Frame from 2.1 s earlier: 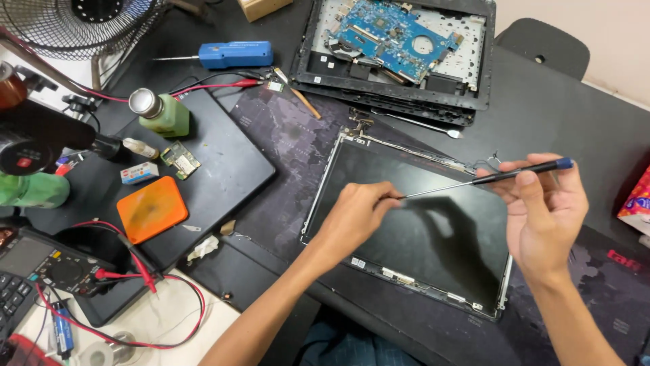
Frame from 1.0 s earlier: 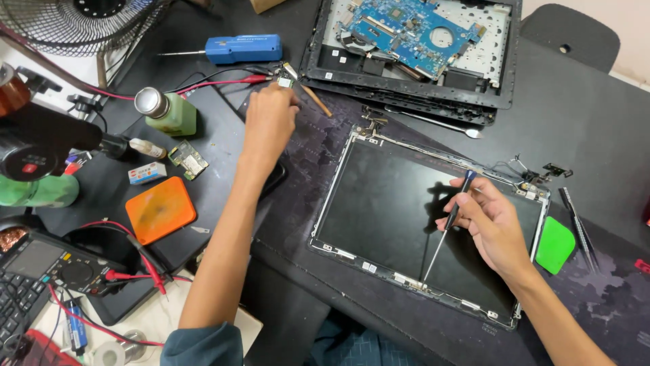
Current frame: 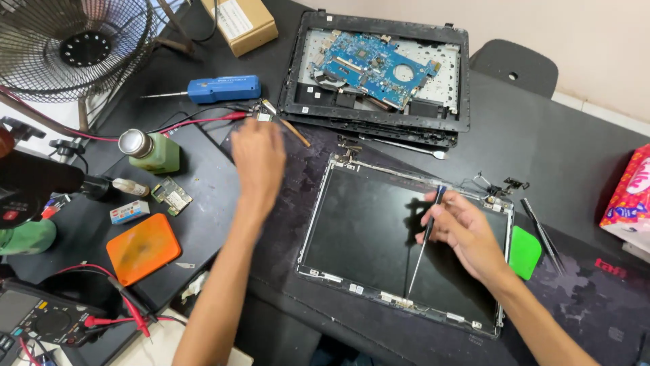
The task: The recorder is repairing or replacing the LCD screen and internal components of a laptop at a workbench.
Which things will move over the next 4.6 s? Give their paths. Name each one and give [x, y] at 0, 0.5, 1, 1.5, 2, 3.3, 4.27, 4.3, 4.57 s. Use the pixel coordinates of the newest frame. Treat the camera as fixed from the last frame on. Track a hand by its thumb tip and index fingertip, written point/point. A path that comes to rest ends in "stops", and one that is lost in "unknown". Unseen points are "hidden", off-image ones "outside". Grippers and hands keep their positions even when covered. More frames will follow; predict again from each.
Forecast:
black precision screwdriver with blue cap: [427, 234] [368, 111] [339, 116] [338, 116] [340, 122] [346, 117] stops
left hand: [273, 130]/[273, 133] [324, 166]/[321, 150] [323, 170]/[321, 153] [324, 171]/[322, 154] [332, 134]/[340, 113] [350, 139]/[349, 124] [352, 135]/[331, 127] [355, 139]/[332, 126] [342, 133]/[351, 120]
right hand: [439, 210]/[428, 199] [371, 118]/[402, 87] [343, 119]/[359, 92] [338, 116]/[355, 86] [329, 114]/[346, 95] [346, 110]/[361, 96] [328, 117]/[344, 94] [331, 115]/[346, 95] [338, 108]/[351, 90]

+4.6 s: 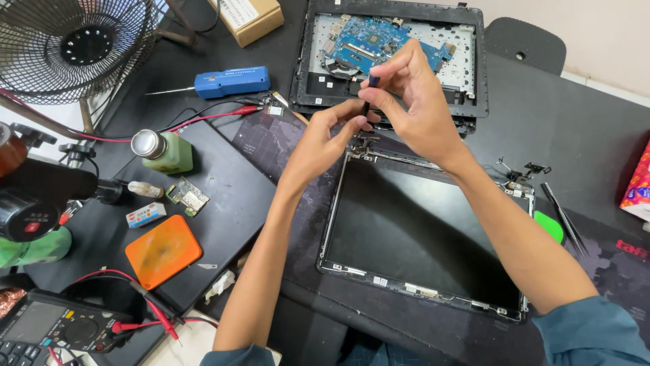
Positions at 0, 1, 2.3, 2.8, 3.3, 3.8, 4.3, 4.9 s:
black precision screwdriver with blue cap: [368, 103] [358, 112] [390, 102] [433, 172] [432, 189] [442, 188] [508, 187] outside
left hand: [367, 120]/[374, 106] [365, 119]/[344, 115] [352, 144]/[347, 139] [294, 114]/[291, 114] [266, 100]/[263, 104] [272, 102]/[272, 95] [436, 148]/[439, 140] [513, 180]/[520, 172]
right hand: [367, 94]/[382, 74] [347, 114]/[369, 87] [402, 94]/[432, 70] [406, 172]/[391, 154] [404, 195]/[389, 177] [407, 191]/[392, 176] [484, 193]/[473, 169] outside

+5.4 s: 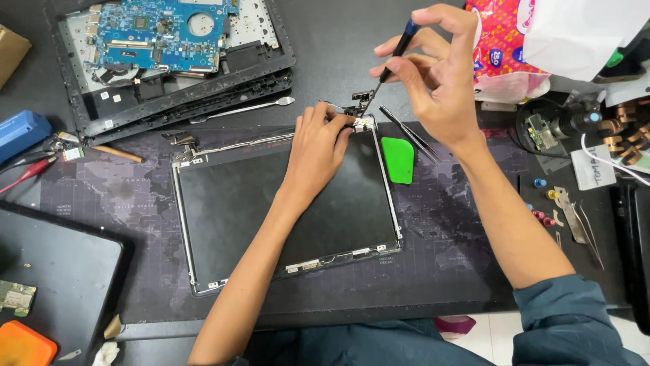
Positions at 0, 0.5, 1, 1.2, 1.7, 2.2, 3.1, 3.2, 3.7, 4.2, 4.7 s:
black precision screwdriver with blue cap: [387, 71] [383, 78] [383, 79] [380, 78] [386, 72] [383, 72] [377, 76] [379, 78] [374, 86] [373, 77] [371, 77]
left hand: [349, 133]/[352, 121] [359, 105]/[365, 88] [384, 91]/[393, 73] [388, 89]/[387, 51] [384, 92]/[382, 74] [378, 93]/[383, 77] [385, 92]/[362, 83] [396, 109]/[374, 77] [387, 101]/[360, 88] [384, 91]/[362, 85] [382, 90]/[364, 83]
right hand: [392, 60]/[425, 21] [385, 70]/[417, 32] [383, 71]/[414, 47] [387, 70]/[409, 47] [391, 66]/[399, 31] [388, 70]/[380, 41] [373, 87]/[376, 65] [374, 85]/[380, 65] [373, 92]/[377, 60] [373, 89]/[375, 47] [383, 75]/[380, 40]

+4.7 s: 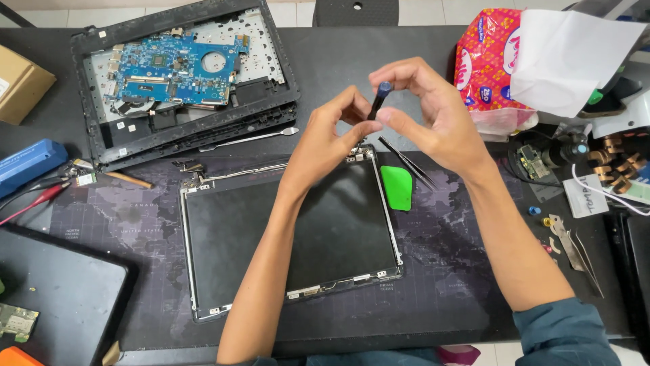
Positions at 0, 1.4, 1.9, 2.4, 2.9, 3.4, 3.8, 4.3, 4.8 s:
black precision screwdriver with blue cap: [372, 115] [374, 119] [376, 119] [373, 119] [325, 150] [288, 197] [265, 193] [138, 170] [291, 128]
left hand: [381, 126]/[365, 119] [386, 130]/[369, 119] [389, 134]/[372, 118] [374, 148]/[361, 129] [291, 193]/[290, 188] [102, 189]/[99, 184] [89, 183]/[91, 182] [185, 195]/[182, 186] [194, 191]/[193, 183]
right hand: [382, 114]/[380, 83] [381, 118]/[380, 89] [375, 116]/[378, 94] [380, 114]/[374, 92] [349, 132]/[353, 114] [314, 174]/[316, 161] [286, 174]/[289, 150] [158, 144]/[156, 116] [277, 121]/[262, 87]

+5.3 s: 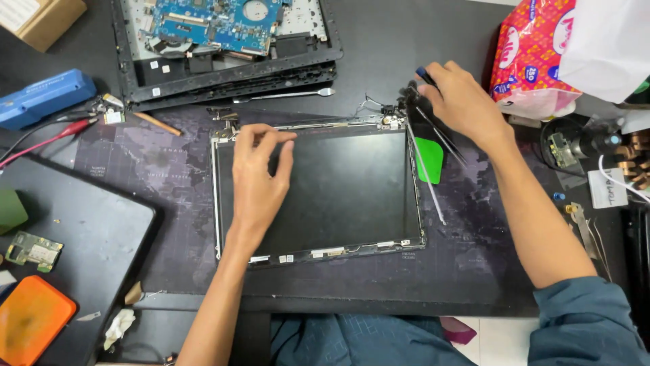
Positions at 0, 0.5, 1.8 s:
black precision screwdriver with blue cap: [447, 100] [430, 96] [430, 96]
metal hinge with long silver bracket: [420, 159] [420, 160] [303, 225]
left hand: [289, 145]/[290, 136] [313, 146]/[314, 137] [292, 150]/[302, 161]
right hand: [420, 89]/[427, 76] [407, 103]/[407, 88] [300, 161]/[294, 139]

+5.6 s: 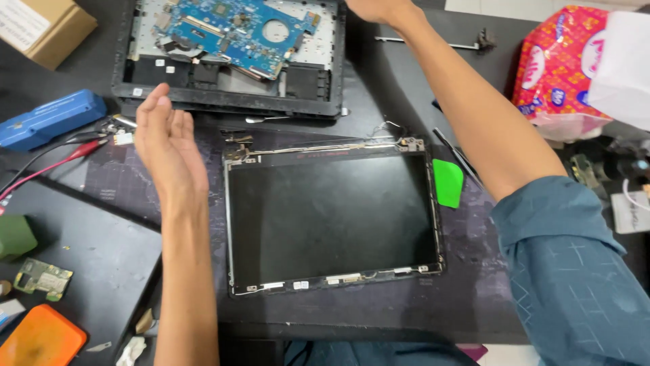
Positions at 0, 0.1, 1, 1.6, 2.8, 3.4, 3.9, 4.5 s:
black precision screwdriver with blue cap: [440, 106] [440, 106] [465, 128] [456, 133] [222, 119] [207, 117] [213, 111] [222, 108]
left hand: [161, 103]/[161, 88] [171, 111]/[167, 96] [226, 163]/[233, 155] [209, 159]/[209, 151] [220, 162]/[221, 153] [213, 113]/[219, 91] [244, 116]/[213, 84] [252, 113]/[237, 99]

